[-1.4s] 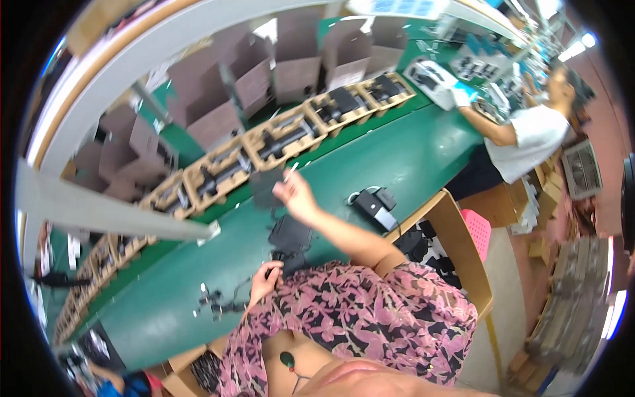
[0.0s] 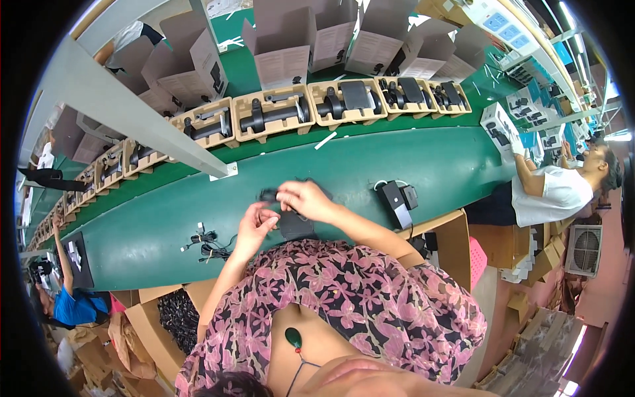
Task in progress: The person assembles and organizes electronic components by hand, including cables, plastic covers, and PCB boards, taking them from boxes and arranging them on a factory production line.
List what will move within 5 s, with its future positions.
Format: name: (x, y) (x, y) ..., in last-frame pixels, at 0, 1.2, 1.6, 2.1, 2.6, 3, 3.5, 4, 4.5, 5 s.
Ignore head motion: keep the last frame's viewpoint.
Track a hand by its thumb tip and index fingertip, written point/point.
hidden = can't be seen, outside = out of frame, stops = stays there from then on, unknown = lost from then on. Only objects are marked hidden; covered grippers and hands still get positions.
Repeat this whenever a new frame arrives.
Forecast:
dark gray square pad: (355, 95) (375, 94) (370, 88) (375, 95) stops
bundled black USB cable: hidden (277, 223) (274, 219) (270, 215) (280, 231) (295, 187) (358, 96) hidden hidden hidden
left hand: (271, 214)/(271, 208) (273, 221)/(287, 227) (271, 219)/(284, 225) (283, 224)/(281, 221) (279, 230)/(283, 238) (265, 206)/(268, 205) (264, 230)/(265, 226) (263, 236)/(262, 229) (261, 249)/(260, 244) (247, 250)/(246, 245)
right hand: (279, 197)/(278, 197) (360, 88)/(364, 83) (375, 85)/(377, 81) (349, 109)/(347, 99) (286, 245)/(271, 221) (301, 195)/(293, 186) (361, 95)/(364, 96) (357, 85)/(366, 81) (365, 81)/(371, 79) (349, 93)/(353, 88)

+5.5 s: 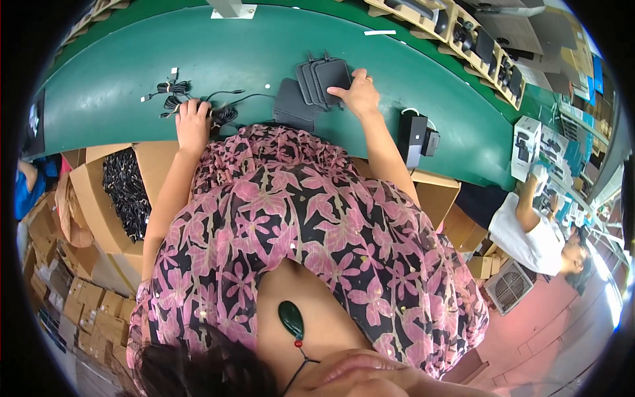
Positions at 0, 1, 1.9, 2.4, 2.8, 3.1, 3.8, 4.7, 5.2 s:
dark gray square pad: (333, 78) (451, 5) (470, 30) stops
bundled black USB cable: (203, 107) (231, 92) (240, 91) (291, 52) (276, 63) (281, 87) (438, 15) hidden hidden
left hand: (208, 114)/(208, 100) (223, 103)/(223, 93) (231, 99)/(228, 94) (225, 107)/(211, 73) (273, 74)/(286, 73) (276, 78)/(290, 97) (260, 96)/(268, 96) (245, 113)/(251, 110) (198, 123)/(200, 112)
right hand: (330, 91)/(358, 76) (451, 11)/(460, 15) (259, 87)/(250, 84) (299, 60)/(296, 46) (283, 80)/(283, 64) (281, 100)/(271, 55) (454, 5)/(452, 5) outside/(448, 1) (357, 72)/(338, 54)

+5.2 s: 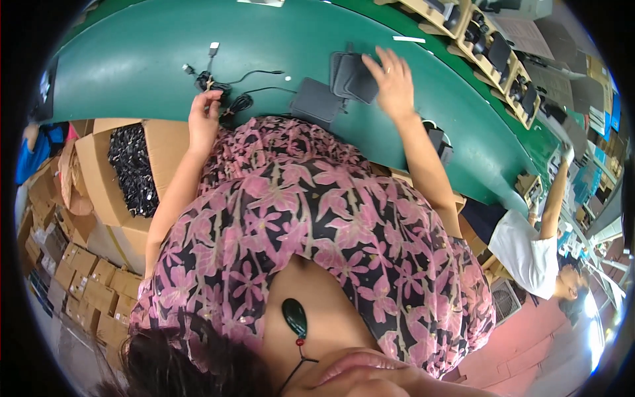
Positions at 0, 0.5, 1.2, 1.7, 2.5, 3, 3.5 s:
dark gray square pad: (363, 81) (364, 72) (458, 21) (470, 23) stops
bundled black USB cable: (216, 88) (230, 80) (271, 63) (290, 69) (363, 43) (307, 82) (448, 19)
left hand: (218, 102)/(223, 91) (213, 85)/(217, 68) (241, 75)/(238, 61) (269, 74)/(285, 48) (293, 77)/(297, 83) (285, 77)/(289, 77) (252, 98)/(257, 86)
right hand: (385, 77)/(370, 56) (374, 84)/(371, 61) (461, 12)/(466, 13) (290, 67)/(291, 54) (360, 41)/(341, 42) (304, 89)/(307, 75) outside

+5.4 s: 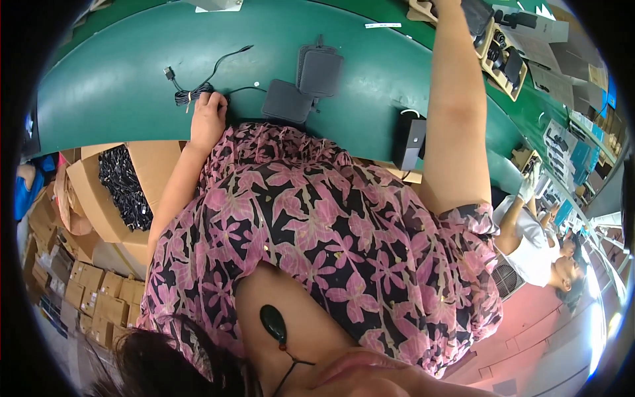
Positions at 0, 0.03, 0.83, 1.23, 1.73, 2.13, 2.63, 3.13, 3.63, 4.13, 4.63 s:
dark gray square pad: (476, 16) (477, 18) (484, 42) stops
dark gray square pad: (320, 72) (320, 72) (320, 72) (318, 68) (389, 7) (398, 1) outside outside stops
bundled black USB cable: (226, 100) (226, 100) (226, 100) (227, 100) (234, 98) (222, 102) (241, 81) (315, 28) (301, 36) hidden hidden
left hand: (221, 105)/(222, 100) (221, 106)/(222, 101) (221, 105)/(222, 96) (230, 110)/(218, 95) (238, 105)/(232, 89) (226, 109)/(222, 94) (243, 91)/(235, 70) (279, 96)/(284, 98) (246, 86)/(242, 70) (211, 101)/(205, 71) (207, 102)/(200, 71)
right hand: outside outside (421, 15)/(429, 11) (321, 79)/(350, 71) (396, 7)/(403, 10) outside (252, 93)/(252, 75) (332, 24)/(303, 28) (302, 45)/(307, 34) outside outside

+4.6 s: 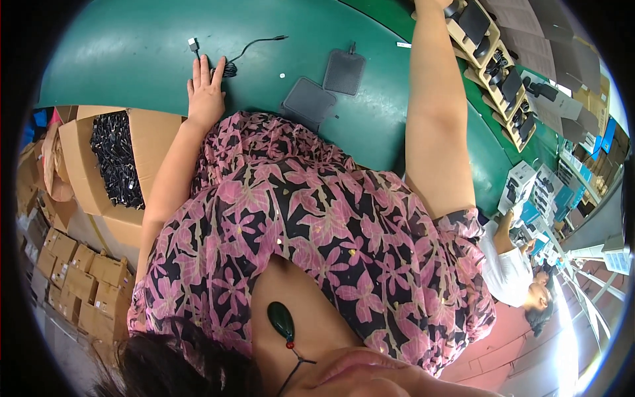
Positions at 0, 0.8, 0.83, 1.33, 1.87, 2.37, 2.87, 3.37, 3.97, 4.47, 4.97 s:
dark gray square pad: (343, 72) (343, 72) (343, 72) (341, 68) (336, 60) (368, 44) (413, 27) (469, 14) stops
bundled black USB cable: (221, 70) (221, 70) (221, 70) (221, 70) (221, 70) (221, 70) (222, 68) (268, 48) (326, 27) (295, 67) (375, 16)
right hand: outside (418, 15)/(424, 5) (405, 24)/(408, 10) (346, 87)/(331, 60) (336, 85)/(328, 57) outside outside (276, 72)/(272, 57) (332, 42)/(320, 45) (286, 96)/(286, 85) (371, 24)/(367, 27)

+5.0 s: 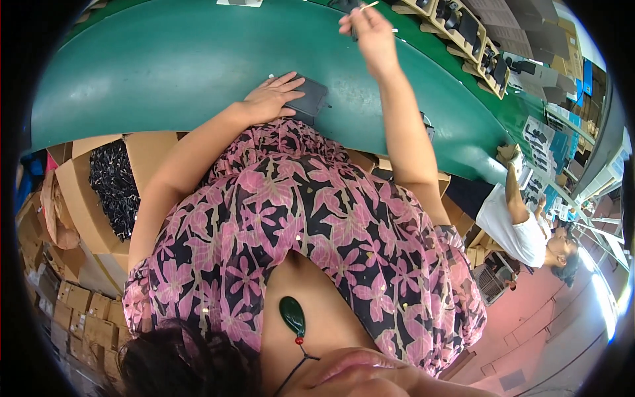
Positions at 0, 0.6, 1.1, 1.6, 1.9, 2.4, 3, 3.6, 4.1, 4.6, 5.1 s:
dark gray square pad: (305, 94) (272, 86) (272, 87) (272, 87) (272, 87) (272, 87) (272, 87) (271, 84) (264, 71) (267, 67) (277, 69)
black smartphone: (301, 118) (301, 118) (301, 118) (301, 118) (301, 118) (301, 118) (301, 118) (301, 118) (298, 104) (314, 84) (321, 83)
left hand: (288, 111)/(303, 91) (249, 112)/(268, 81) stops
right hand: (350, 13)/(346, 17) outside outside outside outside outside outside (377, 5)/(383, 2) (305, 100)/(305, 87) (315, 81)/(321, 69) (333, 61)/(325, 51)

